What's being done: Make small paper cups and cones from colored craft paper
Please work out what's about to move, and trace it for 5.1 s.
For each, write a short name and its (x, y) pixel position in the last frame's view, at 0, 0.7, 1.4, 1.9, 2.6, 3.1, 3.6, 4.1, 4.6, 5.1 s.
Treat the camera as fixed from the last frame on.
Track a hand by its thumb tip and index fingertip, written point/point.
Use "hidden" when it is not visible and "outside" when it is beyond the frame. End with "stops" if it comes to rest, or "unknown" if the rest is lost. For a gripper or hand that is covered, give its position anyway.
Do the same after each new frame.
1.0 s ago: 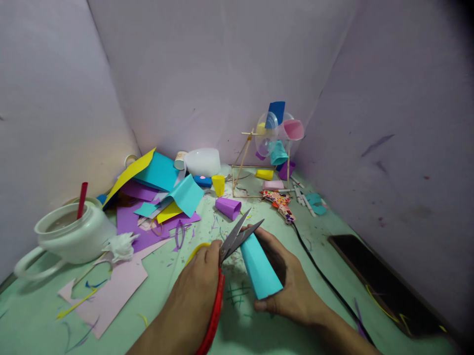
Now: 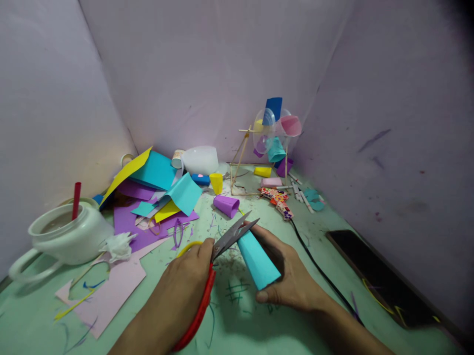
turquoise paper cup: (258, 259) (261, 247) (248, 259) (243, 248) (240, 258) (228, 275) (227, 280) (244, 251) (243, 255) (231, 269)
red and yellow handled scissors: (214, 252) (182, 239) stops
left hand: (201, 276)/(219, 256) (183, 243)/(179, 249) (233, 266)/(238, 248) (228, 244)/(231, 241) (223, 241)/(230, 243) (211, 232)/(231, 250) (213, 233)/(231, 248) (224, 248)/(225, 232) (224, 236)/(235, 238) (219, 230)/(228, 246)
right hand: (254, 306)/(243, 222) (281, 262)/(245, 224) (263, 238)/(228, 259) (255, 264)/(256, 225) (248, 267)/(228, 266) (227, 318)/(229, 308) (228, 326)/(235, 317) (245, 253)/(242, 255) (241, 260)/(238, 264) (227, 287)/(233, 292)

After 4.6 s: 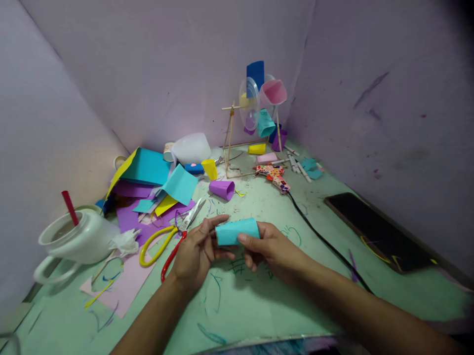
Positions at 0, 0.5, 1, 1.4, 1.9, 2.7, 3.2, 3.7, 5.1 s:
turquoise paper cup: (238, 233) (227, 247) (223, 240) (237, 237) (233, 240) (237, 236) (234, 232) (236, 239) (235, 230)
left hand: (217, 218)/(229, 219) (211, 213)/(224, 227) (207, 215)/(222, 224) (233, 233)/(234, 224) (248, 255)/(244, 238) (227, 235)/(226, 234) (228, 238)/(228, 234) (235, 241)/(237, 243) (239, 239)/(235, 227)
right hand: (234, 237)/(235, 241) (223, 263)/(231, 266) (226, 255)/(230, 265) (240, 236)/(236, 240) (227, 270)/(225, 226) (236, 236)/(228, 230) (232, 248)/(229, 221) (237, 240)/(232, 237) (240, 224)/(241, 230)

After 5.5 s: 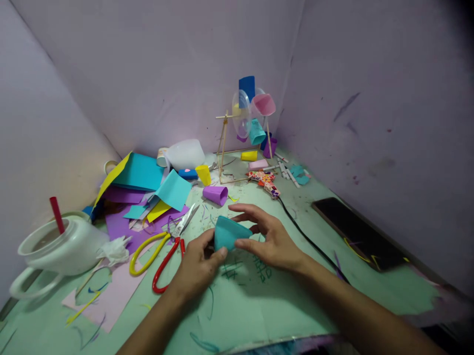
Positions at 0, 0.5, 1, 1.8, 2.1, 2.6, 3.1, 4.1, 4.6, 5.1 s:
turquoise paper cup: (230, 235) (225, 242) (224, 243) (220, 244) (225, 258) (229, 255) (193, 220) (224, 244) (222, 246) (219, 246)
purple paper cup: (216, 195) (216, 195) (216, 195) (216, 195) (216, 195) (216, 195) (216, 195) (247, 237) (246, 239) (244, 239)
left hand: (231, 248)/(232, 238) (214, 250)/(228, 237) (215, 249)/(228, 236) (224, 250)/(224, 237) (235, 292)/(234, 249) (238, 271)/(238, 257) (211, 228)/(201, 219) (239, 259)/(234, 243) (230, 260)/(228, 250) (232, 262)/(225, 252)
right hand: (234, 244)/(229, 213) (237, 260)/(234, 232) (237, 257)/(237, 237) (237, 263)/(231, 253) (235, 279)/(235, 278) (231, 269)/(235, 271) (235, 196)/(239, 183) (245, 269)/(235, 215) (243, 265)/(238, 237) (249, 259)/(240, 237)

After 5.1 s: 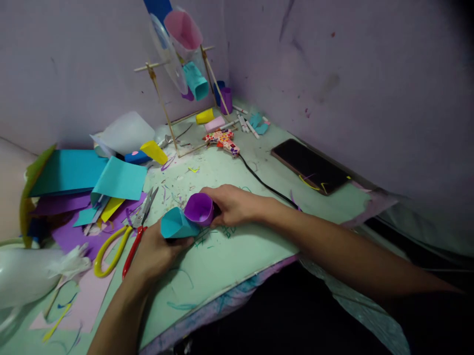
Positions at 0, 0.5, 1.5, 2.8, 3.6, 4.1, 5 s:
turquoise paper cup: (179, 225) (180, 226) (176, 229) (158, 218) (162, 219) (162, 223) (174, 214)
purple paper cup: (199, 210) (200, 212) (198, 216) (172, 163) (160, 163) stops
left hand: (193, 235)/(188, 227) (194, 233)/(192, 228) (194, 234)/(191, 228) (171, 226)/(164, 228) (172, 230)/(166, 228) (178, 233)/(184, 210) (180, 222)/(183, 215)
right hand: (212, 226)/(200, 209) (216, 223)/(207, 212) (213, 232)/(204, 214) (168, 173)/(167, 153) (161, 177)/(154, 153) (176, 244)/(160, 218) (178, 219)/(181, 209)

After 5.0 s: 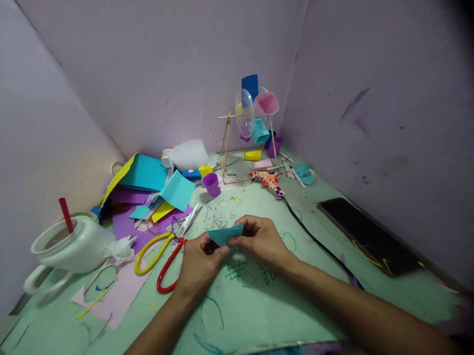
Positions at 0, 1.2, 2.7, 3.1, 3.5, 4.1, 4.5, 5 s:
turquoise paper cup: (226, 236) (227, 231) (238, 232) (249, 225) (254, 225) (253, 228) stops
red and yellow handled scissors: (181, 233) (181, 233) (182, 238) (203, 225) (214, 238) (219, 238) stops
left hand: (230, 246)/(231, 240) (209, 237)/(206, 215) (169, 259)/(170, 237) (204, 239)/(208, 229) (201, 257)/(211, 224) (207, 249)/(216, 226) (208, 248)/(217, 228) (205, 251)/(216, 234)
right hand: (229, 242)/(232, 233) (240, 232)/(236, 230) (235, 225)/(237, 234) (248, 218)/(249, 227) (252, 219)/(250, 227) (250, 224)/(249, 231) (249, 227)/(247, 232) (249, 228)/(246, 230)

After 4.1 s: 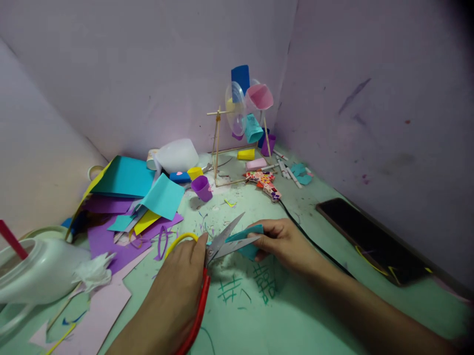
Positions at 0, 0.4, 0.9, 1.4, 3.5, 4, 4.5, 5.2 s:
turquoise paper cup: (247, 242) (247, 243) (248, 243) (249, 243) (246, 258) (243, 243) (237, 276) (226, 269)
red and yellow handled scissors: (209, 254) (209, 254) (210, 255) (208, 258) (213, 262) (173, 236) (172, 242) (172, 242)
left hand: (195, 268)/(207, 238) (196, 266)/(208, 240) (193, 270)/(207, 246) (191, 269)/(207, 248) (195, 274)/(211, 257) (170, 244)/(172, 241) (236, 314)/(232, 241) (239, 294)/(239, 258)
right hand: (243, 238)/(243, 245) (243, 241)/(241, 246) (243, 242)/(240, 243) (245, 243)/(243, 247) (242, 253)/(240, 255) (244, 238)/(239, 242) (248, 272)/(239, 270) (250, 258)/(239, 256)

